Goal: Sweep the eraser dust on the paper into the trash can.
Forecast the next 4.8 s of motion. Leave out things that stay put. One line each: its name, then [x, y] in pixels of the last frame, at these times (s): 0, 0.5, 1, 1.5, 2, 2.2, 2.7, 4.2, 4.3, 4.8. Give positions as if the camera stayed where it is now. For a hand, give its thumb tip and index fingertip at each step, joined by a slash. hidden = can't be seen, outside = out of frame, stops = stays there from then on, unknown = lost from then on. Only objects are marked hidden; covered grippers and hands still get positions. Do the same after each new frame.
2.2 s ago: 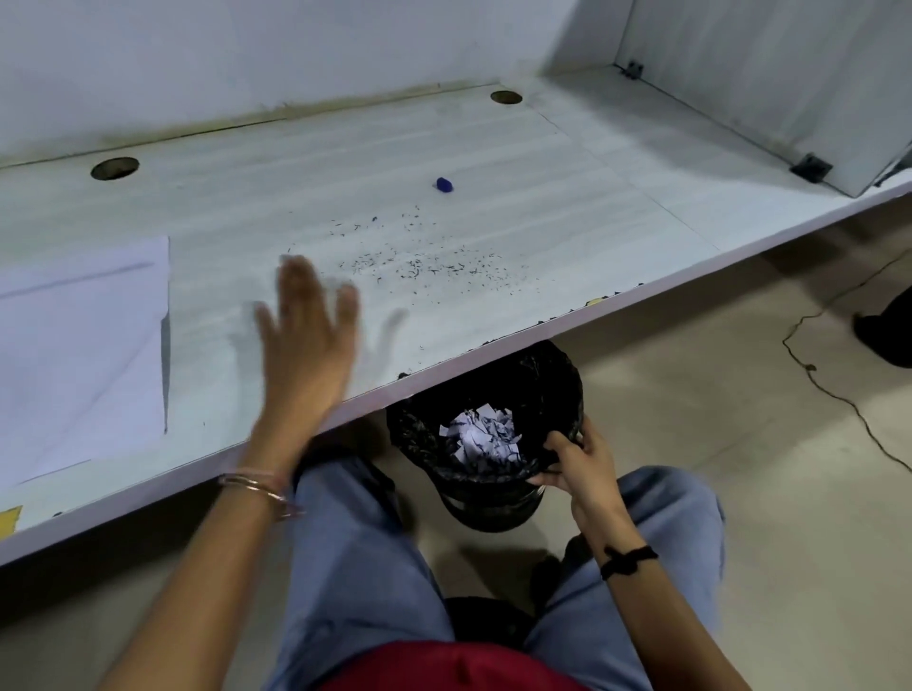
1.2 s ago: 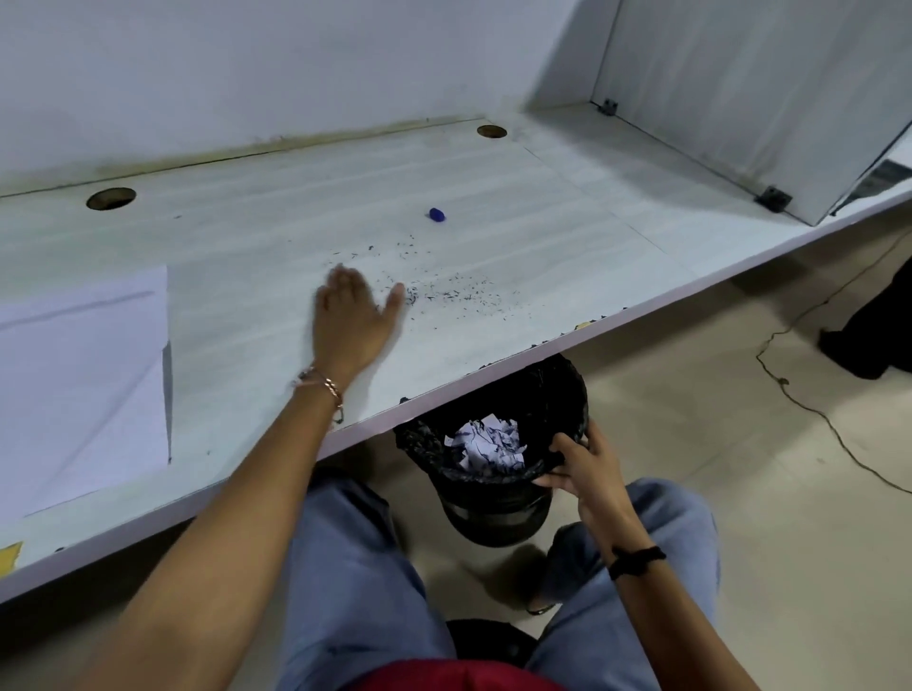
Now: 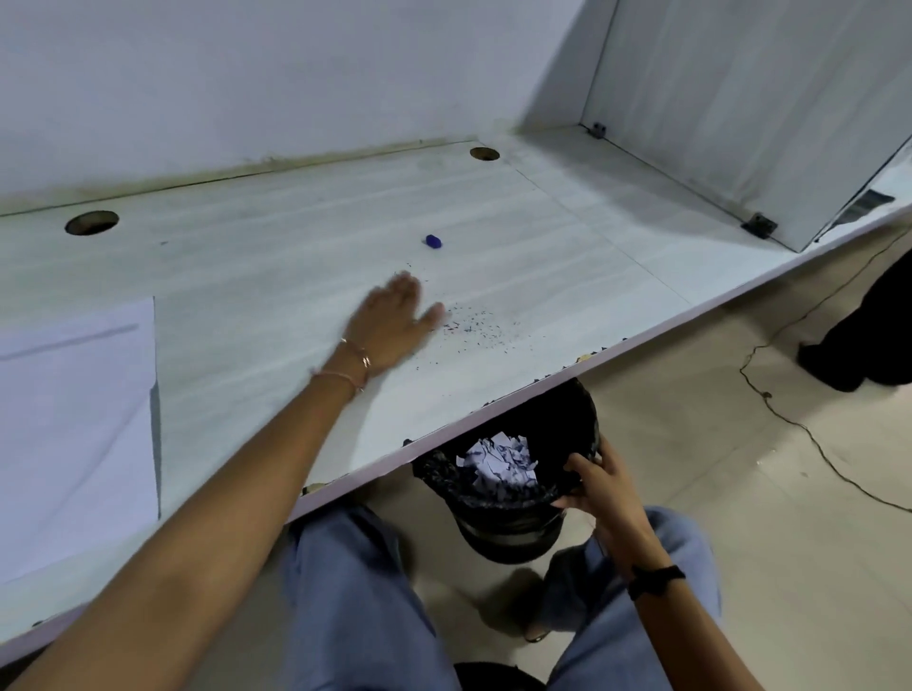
black lined trash can: [509, 467] [509, 470] [509, 465] [511, 461] [517, 464] [519, 463] [509, 469] [527, 468] [531, 467] [550, 458]
dark eraser dust: [463, 326] [444, 335] [440, 339] [455, 337] [464, 342] [471, 346] [472, 339] [524, 344] [514, 341] hidden
left hand: [439, 308]/[409, 286] [425, 287]/[390, 265] [433, 276]/[405, 246] [462, 306]/[458, 276] [498, 288]/[503, 268] [467, 310]/[485, 278] [419, 318]/[406, 303] [495, 328]/[465, 287] [472, 310]/[440, 283] [504, 307]/[498, 288]
right hand: [566, 462]/[567, 430] [567, 466]/[562, 436] [567, 464]/[561, 435] [568, 463]/[563, 429] [577, 466]/[574, 431] [577, 467]/[576, 431] [567, 466]/[570, 435] [592, 478]/[593, 444] [594, 477]/[597, 441] [614, 473]/[615, 438]

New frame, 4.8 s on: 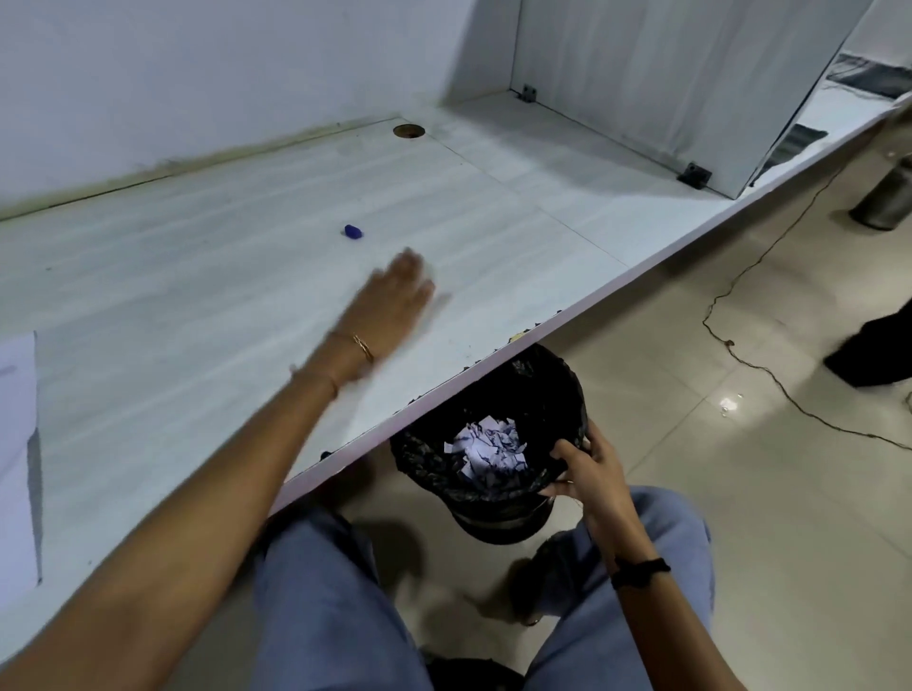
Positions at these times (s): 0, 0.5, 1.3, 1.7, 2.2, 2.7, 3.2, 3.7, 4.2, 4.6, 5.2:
black lined trash can: [492, 443] [494, 435] [499, 429] [507, 427] [511, 426] [508, 430] [504, 434] [486, 442] [488, 445] [490, 449] [458, 467]
left hand: [421, 292]/[418, 272] [451, 297]/[452, 263] [378, 244]/[370, 221] [474, 295]/[467, 305] [423, 247]/[411, 234] [437, 280]/[439, 259] [487, 309]/[480, 274] [257, 270]/[218, 256] [423, 350]/[414, 298] [320, 319]/[290, 289] [218, 376]/[175, 358]
right hand: [557, 449]/[555, 413] [559, 438]/[556, 405] [558, 438]/[555, 406] [566, 436]/[562, 406] [572, 437]/[570, 401] [571, 439]/[568, 406] [567, 439]/[562, 407] [549, 441]/[542, 410] [547, 442]/[542, 413] [550, 444]/[545, 414] [519, 452]/[517, 420]

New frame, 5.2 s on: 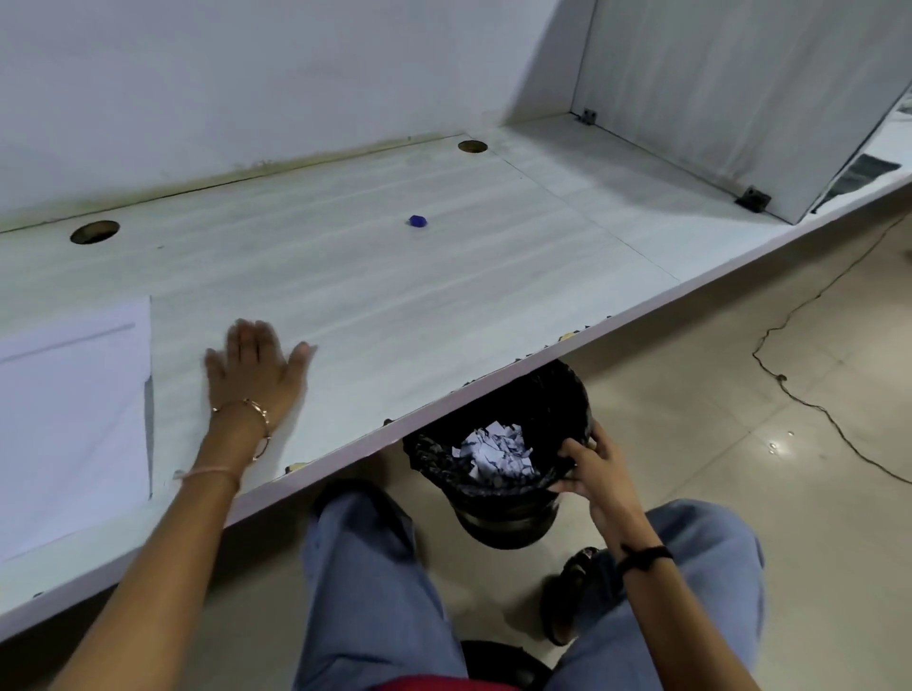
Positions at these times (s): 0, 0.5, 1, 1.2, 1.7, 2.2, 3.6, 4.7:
black lined trash can: [502, 453] [487, 457] [472, 474] [462, 475] [458, 477] [461, 474] [517, 452] [593, 439]
left hand: [298, 346]/[261, 328] [395, 360]/[370, 321] [415, 379]/[380, 332] [249, 412]/[209, 386] [239, 406]/[205, 379] [298, 386]/[273, 353] [512, 354]/[489, 320] [588, 413]/[592, 413]
right hand: [561, 444]/[561, 415] [544, 448]/[543, 419] [522, 463]/[520, 429] [517, 463]/[514, 429] [517, 466]/[512, 434] [521, 464]/[519, 428] [577, 459]/[579, 425] [626, 474]/[647, 459]

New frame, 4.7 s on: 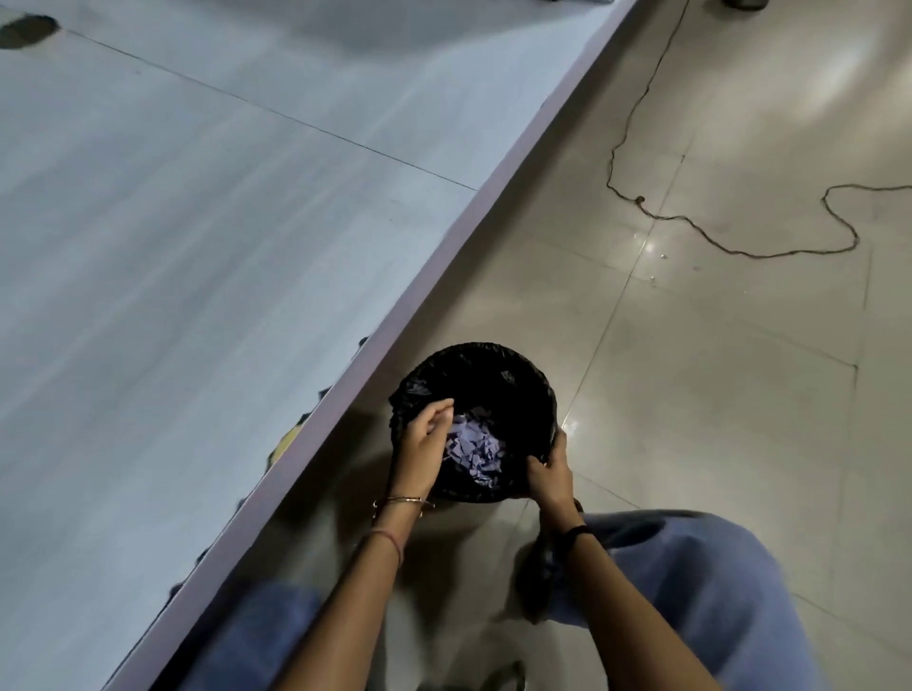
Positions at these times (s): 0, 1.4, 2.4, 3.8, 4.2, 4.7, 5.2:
left hand: [448, 414]/[456, 404] [523, 352]/[507, 350] outside outside outside outside outside
right hand: [528, 458]/[545, 419] [567, 324]/[540, 319] outside outside outside outside outside

